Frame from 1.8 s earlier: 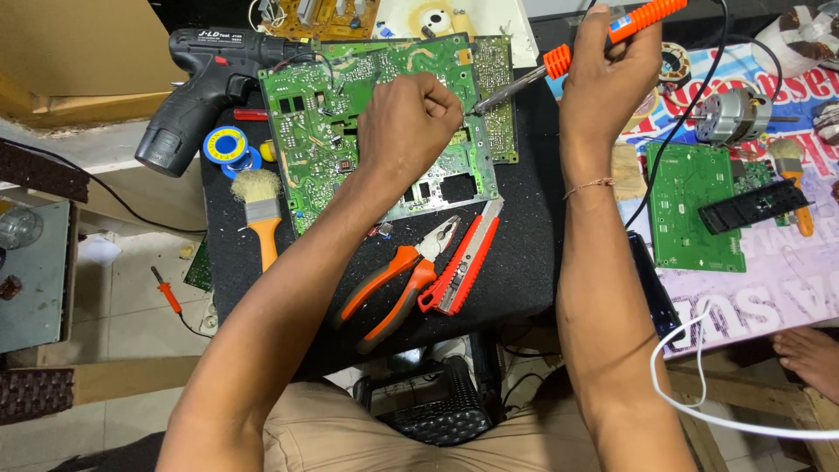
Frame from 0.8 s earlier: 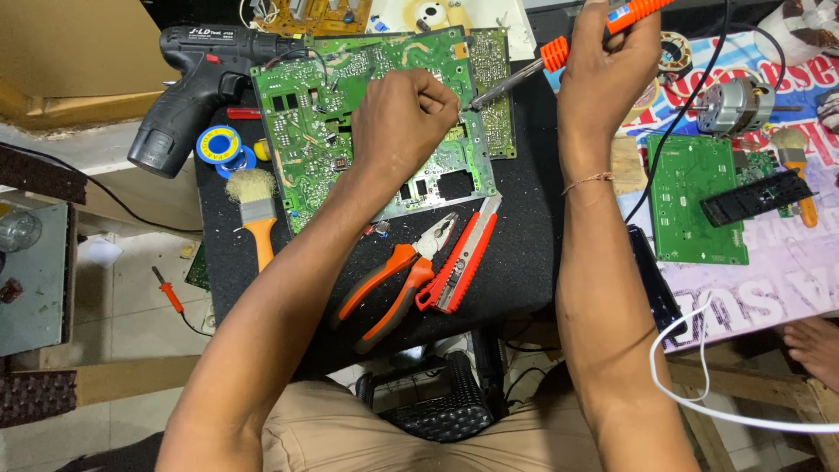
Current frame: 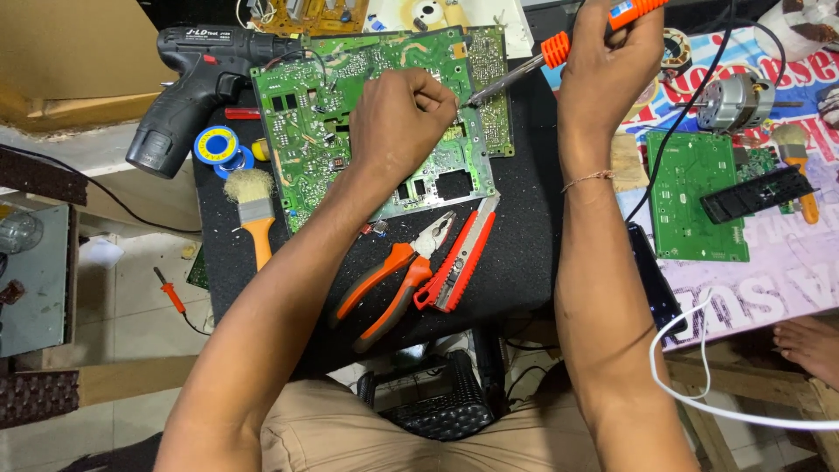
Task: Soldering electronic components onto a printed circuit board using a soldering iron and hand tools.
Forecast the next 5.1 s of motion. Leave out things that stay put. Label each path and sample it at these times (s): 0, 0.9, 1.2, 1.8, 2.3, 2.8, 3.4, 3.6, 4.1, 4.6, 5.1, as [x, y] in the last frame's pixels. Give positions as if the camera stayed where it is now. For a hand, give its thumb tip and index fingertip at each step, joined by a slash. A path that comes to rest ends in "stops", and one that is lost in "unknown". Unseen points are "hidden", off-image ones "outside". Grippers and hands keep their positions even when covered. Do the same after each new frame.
orange soldering iron: [569, 42] [569, 44] [570, 44] [566, 46] [562, 48] [574, 43] [575, 42] [579, 40] [591, 38] stops
right hand: outside/[599, 21] outside/[595, 26] outside/[597, 19] [593, 2]/[592, 26] outside/[586, 28] outside/[602, 26] outside/[603, 19] outside/[608, 21] outside/[615, 15] stops

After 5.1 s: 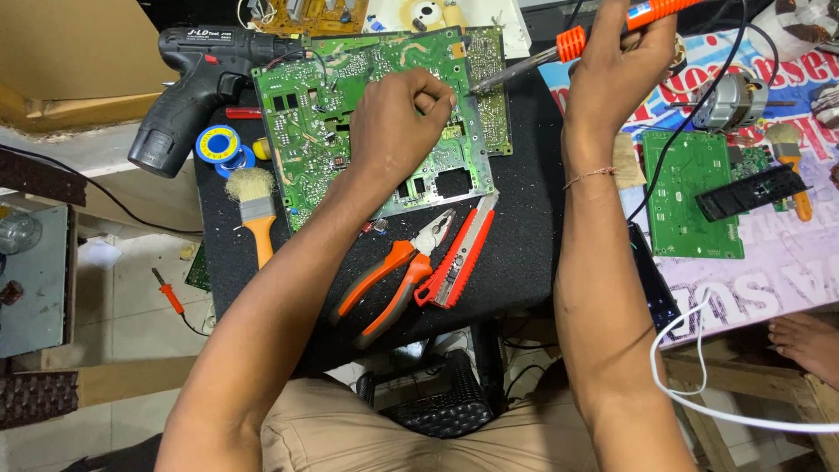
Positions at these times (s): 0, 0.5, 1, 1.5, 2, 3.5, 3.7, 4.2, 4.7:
small component with thin wire leads: hidden hidden hidden hidden [370, 235] [366, 237] [364, 227] [388, 153] [412, 81]
left hand: [439, 104]/[442, 105] [438, 99]/[441, 104] [434, 89]/[436, 97] [376, 119]/[380, 119] [359, 247]/[350, 237] [347, 260]/[350, 252] [341, 239]/[342, 227] [364, 167]/[383, 158] [404, 74]/[420, 71]
right hand: outside/[612, 16] outside/[611, 18] [620, 1]/[611, 24] [623, 5]/[612, 27] [625, 2]/[617, 21] outside/[621, 18] outside/[622, 14] [617, 4]/[625, 2] outside/[616, 14]

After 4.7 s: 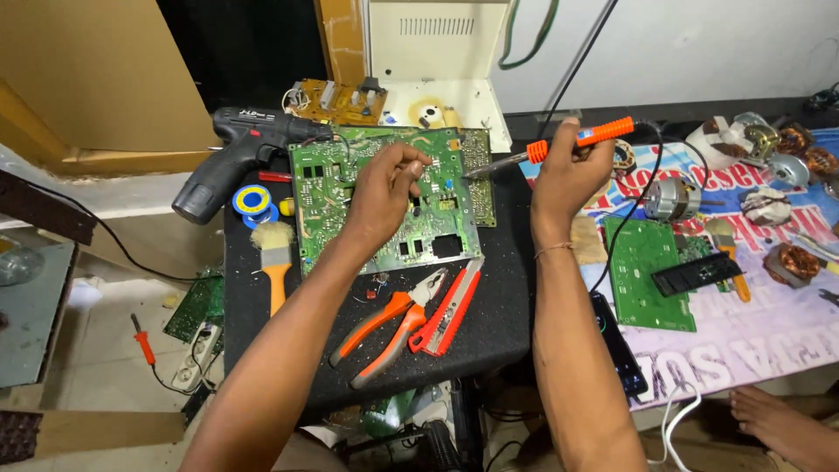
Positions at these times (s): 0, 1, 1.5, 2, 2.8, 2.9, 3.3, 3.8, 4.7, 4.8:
small component with thin wire leads: [418, 169] [426, 182] [430, 181] [428, 181] [410, 174] [411, 174] [417, 178] [418, 182] hidden hidden
left hand: [412, 163]/[425, 162] [424, 180]/[433, 172] [422, 179]/[435, 175] [424, 183]/[432, 170] [406, 173]/[414, 164] [405, 175]/[413, 166] [408, 182]/[419, 168] [412, 188]/[416, 173] [378, 175]/[386, 168] [377, 176]/[385, 170]

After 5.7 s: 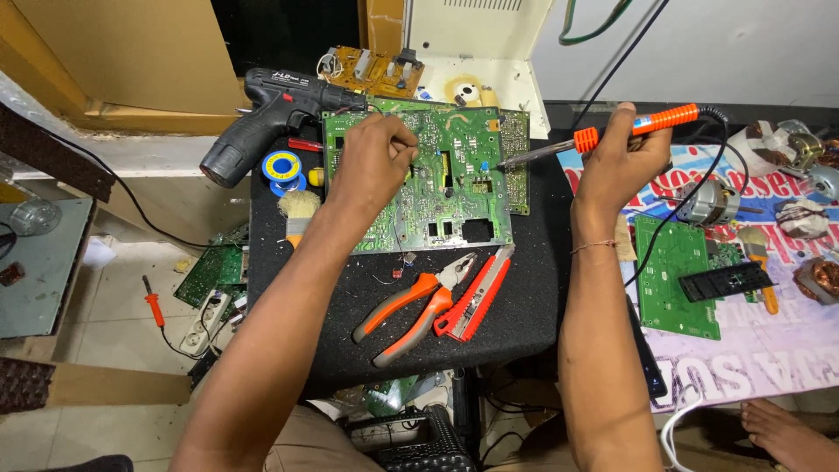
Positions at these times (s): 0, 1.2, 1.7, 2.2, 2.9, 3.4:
left hand: [405, 153]/[410, 144] [412, 143]/[416, 143] [401, 134]/[406, 138] [409, 135]/[405, 136] [404, 141]/[408, 137] [402, 144]/[407, 140]

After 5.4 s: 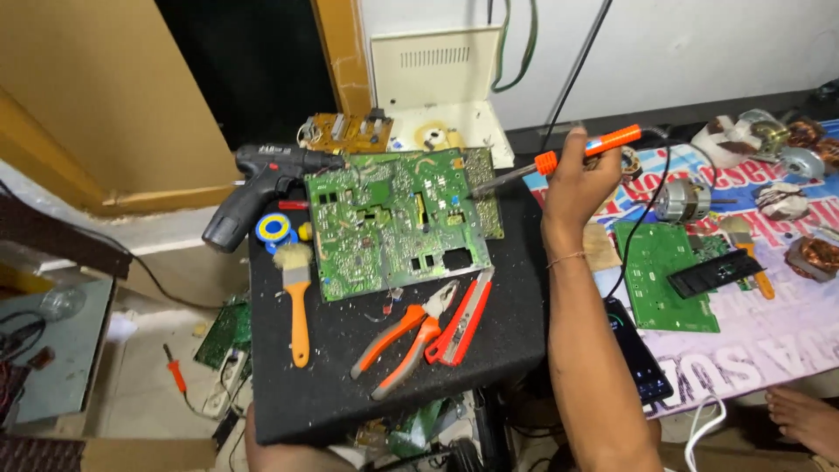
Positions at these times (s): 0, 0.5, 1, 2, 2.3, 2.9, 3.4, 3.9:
orange soldering iron: [558, 159] [560, 159] [570, 155] [531, 144] [523, 147] [515, 151] [507, 148] [488, 140]
right hand: [581, 133]/[581, 143] [588, 135]/[586, 143] [592, 135]/[590, 148] [553, 147]/[552, 146] [552, 145]/[545, 157] [554, 156]/[536, 166] [529, 151]/[514, 156] [458, 177]/[466, 169]

